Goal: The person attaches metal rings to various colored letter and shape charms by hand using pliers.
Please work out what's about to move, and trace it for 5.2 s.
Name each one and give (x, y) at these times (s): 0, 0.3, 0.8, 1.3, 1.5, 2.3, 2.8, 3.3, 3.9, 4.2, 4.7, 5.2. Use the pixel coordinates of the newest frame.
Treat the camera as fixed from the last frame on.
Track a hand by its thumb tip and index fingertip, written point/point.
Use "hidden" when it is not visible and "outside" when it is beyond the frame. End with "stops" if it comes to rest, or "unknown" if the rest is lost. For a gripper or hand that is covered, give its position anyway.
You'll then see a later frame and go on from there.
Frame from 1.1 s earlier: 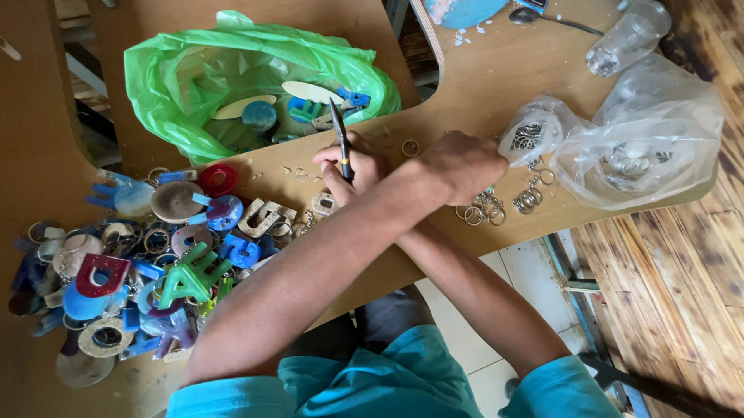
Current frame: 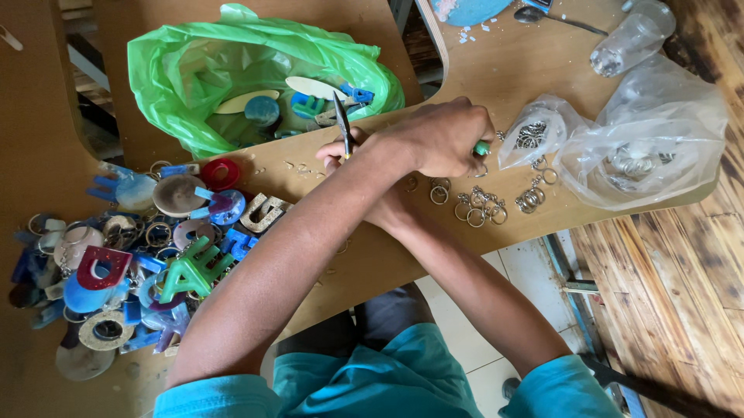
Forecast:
needle-nose pliers with dark handles: (345, 132) (343, 134) (343, 134) (345, 136) (344, 134) (343, 127) (341, 129) (352, 121) (362, 187) (335, 191) stops
small green charm: (481, 149) hidden hidden hidden hidden (454, 168) (454, 176) (402, 161) (320, 138) (281, 139) (290, 146) (297, 146)
metal key ring with chain: (479, 168) (471, 157) (460, 141) stops
metal key ring with chain: hidden hidden hidden hidden hidden (457, 184) (463, 162) stops
left hand: (478, 166)/(479, 158) (438, 184)/(445, 176) (464, 207)/(472, 202) (475, 205)/(477, 200) (475, 209)/(478, 208) (455, 184)/(454, 174) (460, 178)/(448, 178) (458, 135)/(474, 127) (350, 125)/(369, 119) (324, 117)/(339, 118) (331, 124)/(346, 126) (337, 125)/(352, 129)
right hand: (330, 165)/(322, 162) (329, 162)/(320, 158) (327, 161)/(318, 160) (330, 162)/(319, 160) (330, 162)/(318, 158) (329, 164)/(321, 159) (326, 163)/(318, 159) (348, 155)/(342, 149) (369, 214)/(365, 199) (550, 177)/(553, 168) (538, 179)/(532, 171) (532, 193)/(534, 186)

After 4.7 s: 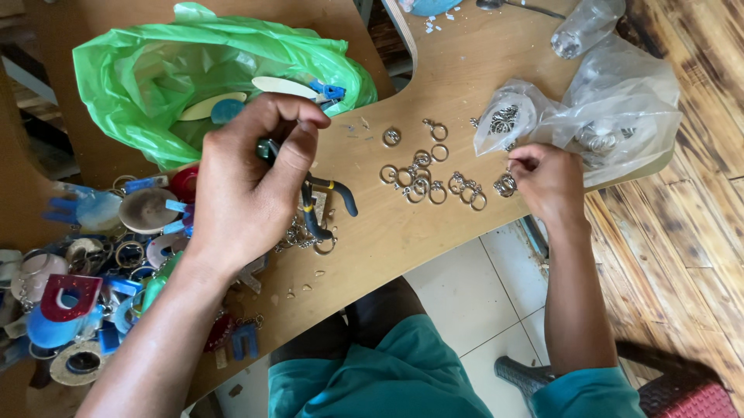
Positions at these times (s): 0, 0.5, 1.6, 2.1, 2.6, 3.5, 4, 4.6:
needle-nose pliers with dark handles: (319, 195) (319, 195) (319, 195) (319, 195) (340, 217) (374, 191) (375, 188) (365, 142)
small green charm: (266, 150) (274, 150) (342, 185) (309, 159) (304, 164) (309, 172) (317, 181) (288, 164)
metal key ring with chain: (506, 182) (505, 176) (382, 171) (337, 151) (345, 155) (344, 175) (346, 179) (332, 159)
left hand: (308, 124)/(323, 125) (314, 124)/(330, 128) (373, 180)/(376, 172) (336, 155)/(342, 152) (341, 155)/(349, 155) (337, 171)/(348, 175) (339, 180)/(352, 179) (330, 155)/(332, 154)
right hand: (513, 164)/(507, 157) (509, 178)/(510, 170) (391, 169)/(390, 158) (357, 154)/(360, 134) (330, 233)/(333, 224) (351, 178)/(358, 172) (355, 167)/(355, 167) (348, 154)/(348, 147)

